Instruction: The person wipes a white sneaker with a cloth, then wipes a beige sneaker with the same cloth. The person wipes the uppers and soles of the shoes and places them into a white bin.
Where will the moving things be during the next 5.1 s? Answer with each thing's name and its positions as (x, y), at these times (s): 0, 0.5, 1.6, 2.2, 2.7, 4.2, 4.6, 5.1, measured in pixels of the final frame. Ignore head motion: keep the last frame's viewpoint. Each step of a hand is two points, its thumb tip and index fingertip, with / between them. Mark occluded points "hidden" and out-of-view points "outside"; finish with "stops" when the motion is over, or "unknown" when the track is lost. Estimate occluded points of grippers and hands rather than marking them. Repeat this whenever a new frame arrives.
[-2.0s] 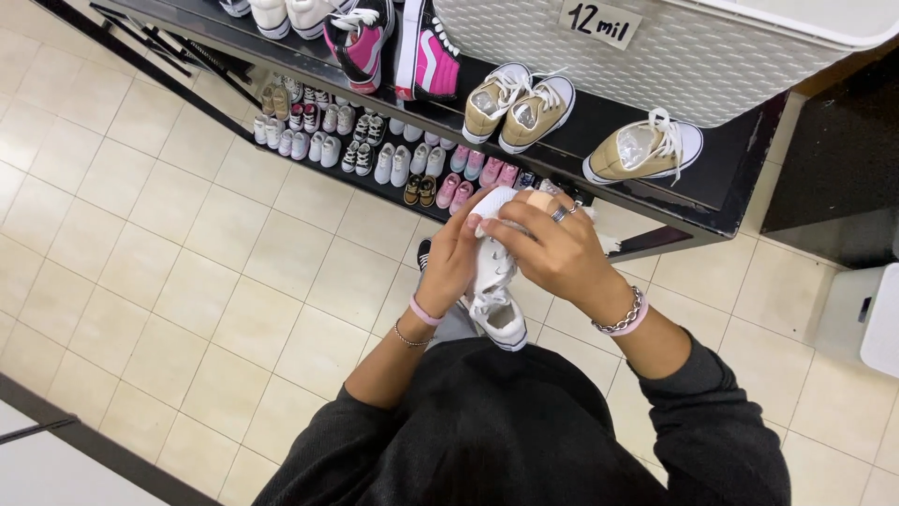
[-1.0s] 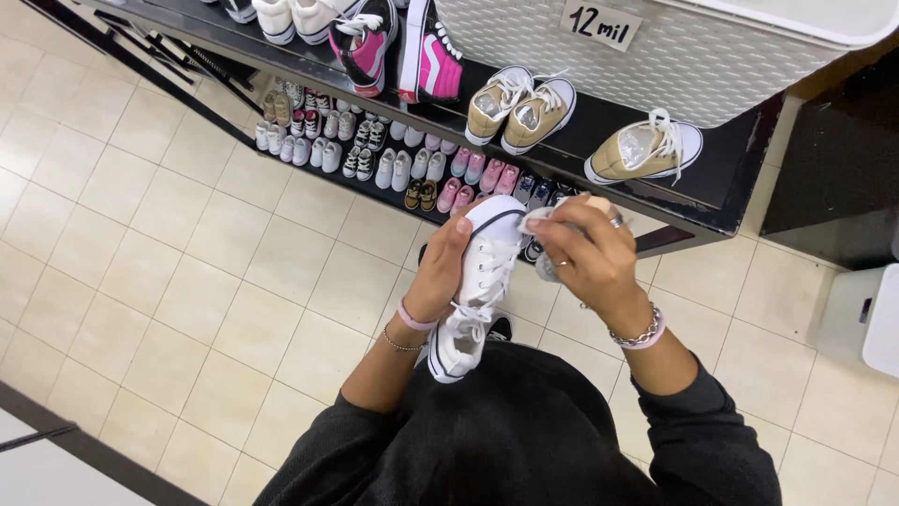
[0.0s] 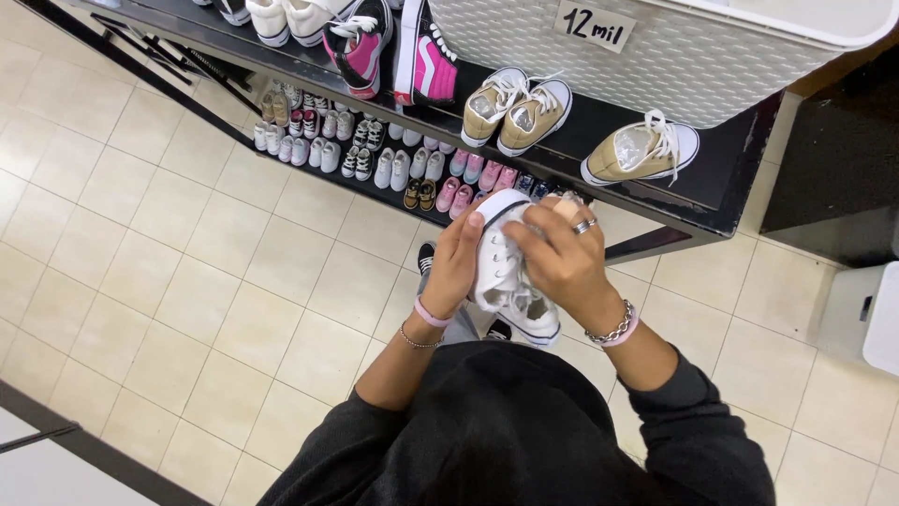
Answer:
pair of white sneakers tied by the laces: (500, 261) (503, 263) (513, 261) (500, 269) (501, 255) (445, 257) (447, 256) (436, 245)
grayish-white cloth: (559, 207) (547, 255) (559, 243) (542, 199) (547, 266) (504, 304) (507, 299) (502, 307)
left hand: (476, 215)/(501, 196) (479, 210)/(510, 208) (484, 211)/(530, 191) (480, 205)/(509, 184) (478, 200)/(501, 177) (400, 219)/(465, 181) (376, 210)/(433, 167) (368, 173)/(416, 129)
right hand: (520, 225)/(507, 227) (546, 209)/(529, 215) (559, 188)/(556, 195) (500, 243)/(499, 245) (519, 198)/(508, 200) (484, 260)/(486, 262) (478, 229)/(481, 230) (476, 237)/(478, 240)

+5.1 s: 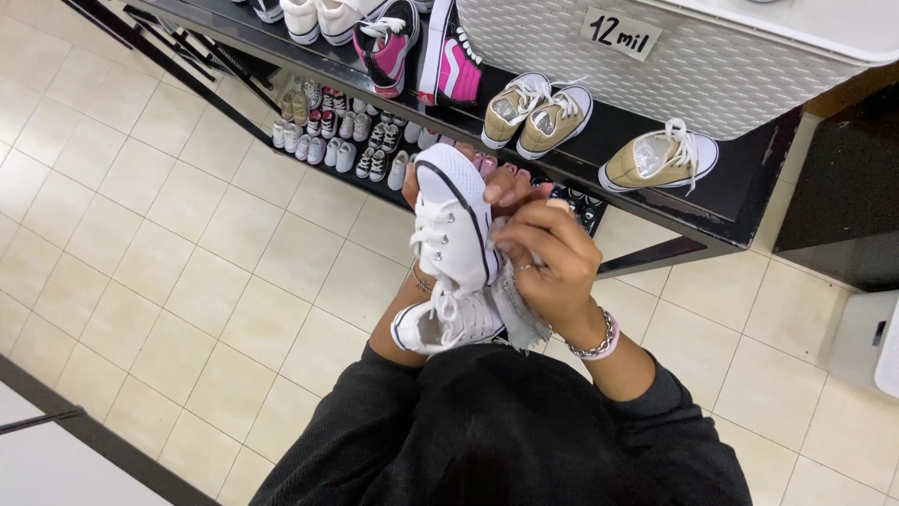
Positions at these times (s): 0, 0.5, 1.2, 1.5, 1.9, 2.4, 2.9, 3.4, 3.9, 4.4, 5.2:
pair of white sneakers tied by the laces: (452, 239) (437, 231) (475, 186) (501, 185) (488, 186) (481, 177) (475, 175) (478, 178) (489, 171) (485, 177) (500, 184)
grayish-white cloth: (515, 302) (497, 273) (571, 297) (510, 279) (516, 266) (509, 248) (509, 250) (521, 257) (497, 240) (533, 250) (547, 262)
left hand: (391, 165)/(440, 124) (416, 152)/(459, 103) (423, 155)/(431, 131) (487, 183)/(454, 157) (452, 193)/(430, 164) (452, 200)/(418, 158) (435, 198)/(409, 157) (414, 183)/(429, 150) (429, 196)/(429, 159) (424, 179)/(445, 151) (437, 176)/(466, 156)
right hand: (494, 231)/(496, 235) (477, 249)/(475, 252) (577, 262)/(582, 260) (508, 217)/(509, 218) (528, 210)/(529, 211) (518, 195)/(515, 193) (515, 196)/(513, 197) (551, 184)/(546, 183) (479, 205)/(483, 206) (552, 193)/(549, 195) (557, 208)/(552, 209)

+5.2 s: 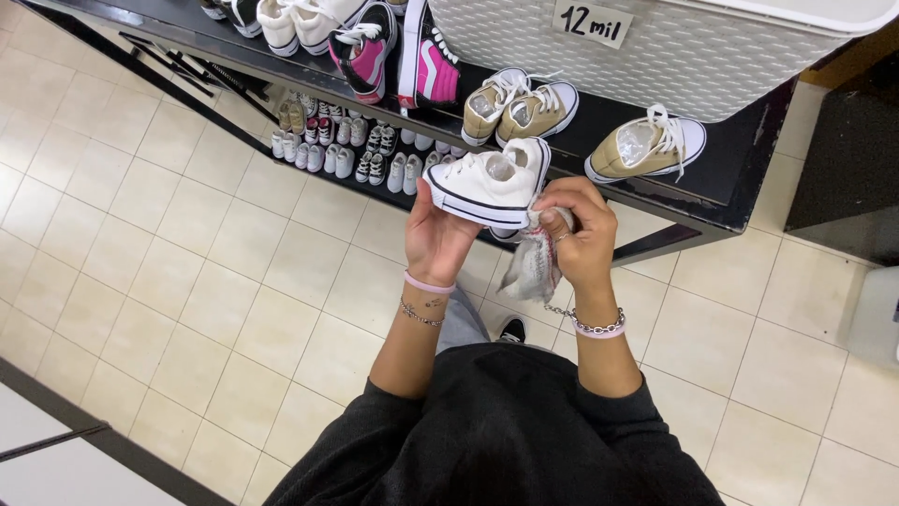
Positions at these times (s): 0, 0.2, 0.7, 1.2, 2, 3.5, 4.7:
pair of white sneakers tied by the laces: (486, 184) (477, 182) (491, 196) (480, 194) (507, 194) (384, 307) (400, 272)
grayish-white cloth: (532, 261) (530, 238) (540, 252) (535, 269) (518, 298) (400, 311) (428, 278)
left hand: (422, 180)/(450, 158) (411, 185)/(434, 154) (433, 179)/(473, 160) (415, 183)/(450, 154) (545, 218)/(432, 174) (358, 328)/(354, 266) (378, 277)/(374, 224)
right hand: (538, 207)/(535, 207) (522, 206)/(521, 211) (538, 205)/(537, 206) (522, 230)/(522, 231) (535, 230)/(527, 219) (405, 334)/(385, 304) (423, 270)/(420, 255)

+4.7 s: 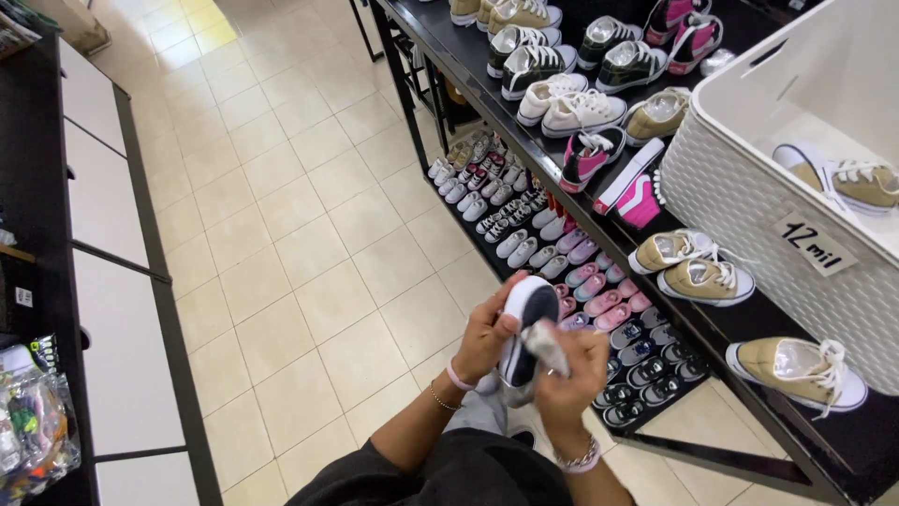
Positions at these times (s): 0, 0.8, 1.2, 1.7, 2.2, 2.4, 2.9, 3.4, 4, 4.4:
pair of white sneakers tied by the laces: (525, 326) (578, 349) (574, 347) (567, 299) (559, 269) (562, 267) (566, 247) (572, 261) (548, 247) (544, 242)
grayish-white cloth: (545, 346) (613, 326) (609, 319) (632, 273) (572, 325) (576, 305) (566, 285) (577, 276) (543, 319) (551, 306)
left hand: (512, 318)/(525, 276) (582, 338)/(595, 290) (573, 327)/(589, 285) (537, 266)/(574, 232) (522, 242)/(559, 194) (522, 255)/(571, 212) (545, 234)/(571, 205) (556, 240)/(575, 222) (522, 227)/(540, 194) (516, 229)/(527, 195)
right hand: (544, 337)/(552, 324) (627, 315)/(618, 315) (625, 311)/(611, 301) (649, 262)/(641, 247) (566, 319)/(580, 311) (585, 298)/(585, 294) (578, 280)/(567, 271) (600, 268)/(578, 255) (566, 308)/(549, 299) (567, 303)/(555, 291)

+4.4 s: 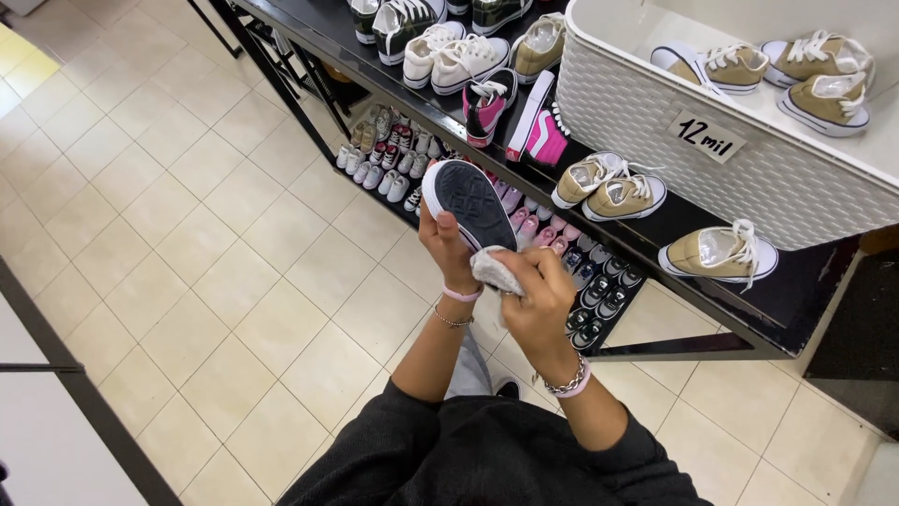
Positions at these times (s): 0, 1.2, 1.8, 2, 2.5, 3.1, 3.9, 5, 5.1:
pair of white sneakers tied by the laces: (471, 211) (488, 254) (531, 245) (563, 223) (544, 255) (507, 256) (535, 279) (530, 277) (507, 249)
grayish-white cloth: (496, 273) (544, 300) (560, 312) (580, 316) (579, 356) (552, 361) (561, 273) (571, 246) (525, 286)
left hand: (438, 206)/(439, 167) (449, 254)/(479, 203) (478, 238)/(506, 186) (468, 216)/(495, 223) (456, 233)/(510, 190) (469, 245)/(518, 218) (532, 299)/(535, 232) (505, 280)/(521, 221) (469, 253)/(490, 195)
right hand: (510, 265)/(495, 257) (548, 292)/(539, 282) (528, 303)/(527, 264) (578, 299)/(578, 255) (622, 305)/(607, 266) (548, 322)/(535, 304) (569, 247)/(571, 253) (566, 229)/(576, 231) (517, 288)/(525, 286)

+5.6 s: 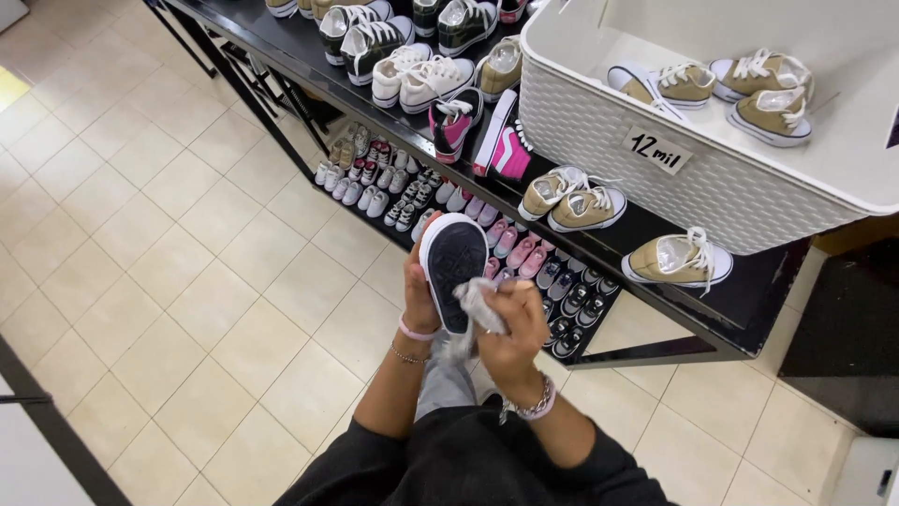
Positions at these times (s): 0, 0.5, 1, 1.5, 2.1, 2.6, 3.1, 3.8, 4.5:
pair of white sneakers tied by the laces: (454, 267) (474, 267) (475, 250) (453, 231) (451, 228) (461, 227) (469, 234) (472, 246) (491, 252)
grayish-white cloth: (478, 306) (491, 291) (481, 267) (482, 329) (477, 302) (491, 313) (476, 313) (488, 296) (509, 301)
left hand: (410, 268)/(438, 212) (441, 269)/(462, 214) (460, 248)/(468, 204) (413, 219)/(431, 176) (411, 229)/(421, 170) (421, 217)/(436, 166) (435, 228)/(450, 182) (443, 228)/(458, 187) (459, 229)/(482, 192)
right hand: (471, 300)/(485, 296) (494, 281)/(499, 276) (493, 255)/(484, 247) (490, 322)/(481, 314) (487, 292)/(478, 279) (490, 297)/(494, 294) (482, 297)/(478, 290) (486, 288)/(493, 280) (493, 293)/(511, 277)

